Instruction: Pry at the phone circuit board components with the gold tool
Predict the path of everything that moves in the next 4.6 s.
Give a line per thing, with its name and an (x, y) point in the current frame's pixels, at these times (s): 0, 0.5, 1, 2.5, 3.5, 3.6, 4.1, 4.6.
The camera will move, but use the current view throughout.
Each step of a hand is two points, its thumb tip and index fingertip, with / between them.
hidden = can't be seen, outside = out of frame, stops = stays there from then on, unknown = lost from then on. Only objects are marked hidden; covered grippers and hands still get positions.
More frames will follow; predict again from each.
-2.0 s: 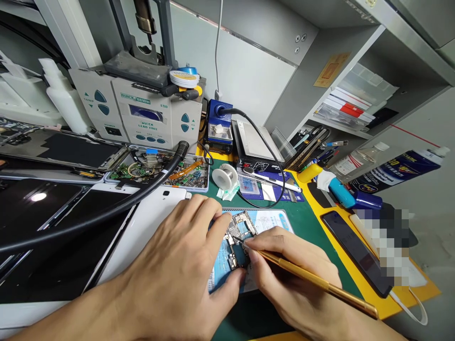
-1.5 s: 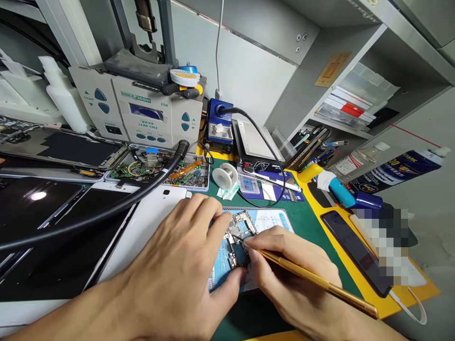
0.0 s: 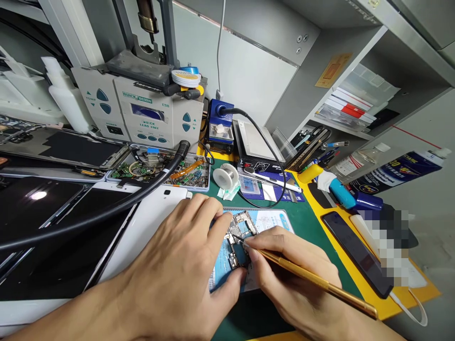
gold-handled precision knife: (304, 275) (305, 274) (305, 275) (312, 227) (314, 237) (316, 234) (315, 298) (283, 285)
left hand: (234, 259)/(233, 237) (234, 261)/(234, 235) (235, 260)/(234, 234) (231, 245)/(251, 233) (249, 251)/(244, 272) (244, 246)/(239, 264) (226, 258)/(241, 214) (221, 253)/(234, 214)
right hand: (257, 247)/(248, 251) (256, 248)/(248, 253) (255, 247)/(246, 251) (301, 230)/(286, 225) (294, 241)/(280, 246) (297, 237)/(286, 244) (267, 265)/(263, 266) (256, 271)/(248, 263)

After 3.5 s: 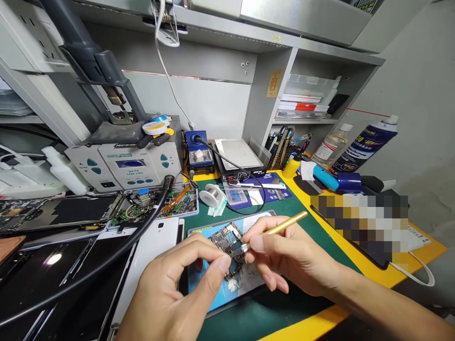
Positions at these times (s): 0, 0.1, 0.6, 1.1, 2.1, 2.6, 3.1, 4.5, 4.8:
gold-handled precision knife: (270, 233) (272, 229) (285, 284) (262, 280) (262, 279) stops
left hand: (224, 259)/(226, 278) (220, 256)/(221, 272) (217, 271)/(222, 228) (212, 267)/(216, 230) (213, 269)/(217, 231) (215, 264)/(218, 233) (217, 265)/(219, 232) (216, 268)/(219, 232) (215, 264)/(218, 231)
right hand: (250, 241)/(249, 247) (254, 237)/(255, 244) (248, 267)/(240, 268) (242, 274)/(230, 269) (244, 276)/(231, 269) (241, 270)/(234, 268) (244, 270)/(233, 267) (239, 266)/(230, 260) (240, 268)/(229, 261)

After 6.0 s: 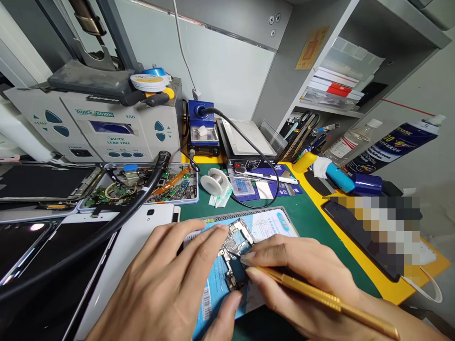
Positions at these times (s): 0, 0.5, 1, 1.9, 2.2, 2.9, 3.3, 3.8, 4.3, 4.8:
gold-handled precision knife: (309, 292) (296, 238) (301, 257) (304, 260) (303, 259) (304, 261) (305, 263) stops
left hand: (222, 275)/(227, 233) (224, 279)/(233, 237) (226, 277)/(233, 230) (228, 281)/(235, 235) (226, 276)/(235, 233) (226, 279)/(235, 235) (227, 276)/(235, 233) stops
right hand: (256, 271)/(249, 269) (247, 245)/(261, 247) (247, 252)/(250, 264) (246, 251)/(252, 264) (246, 252)/(251, 266) (248, 253)/(252, 266) stops

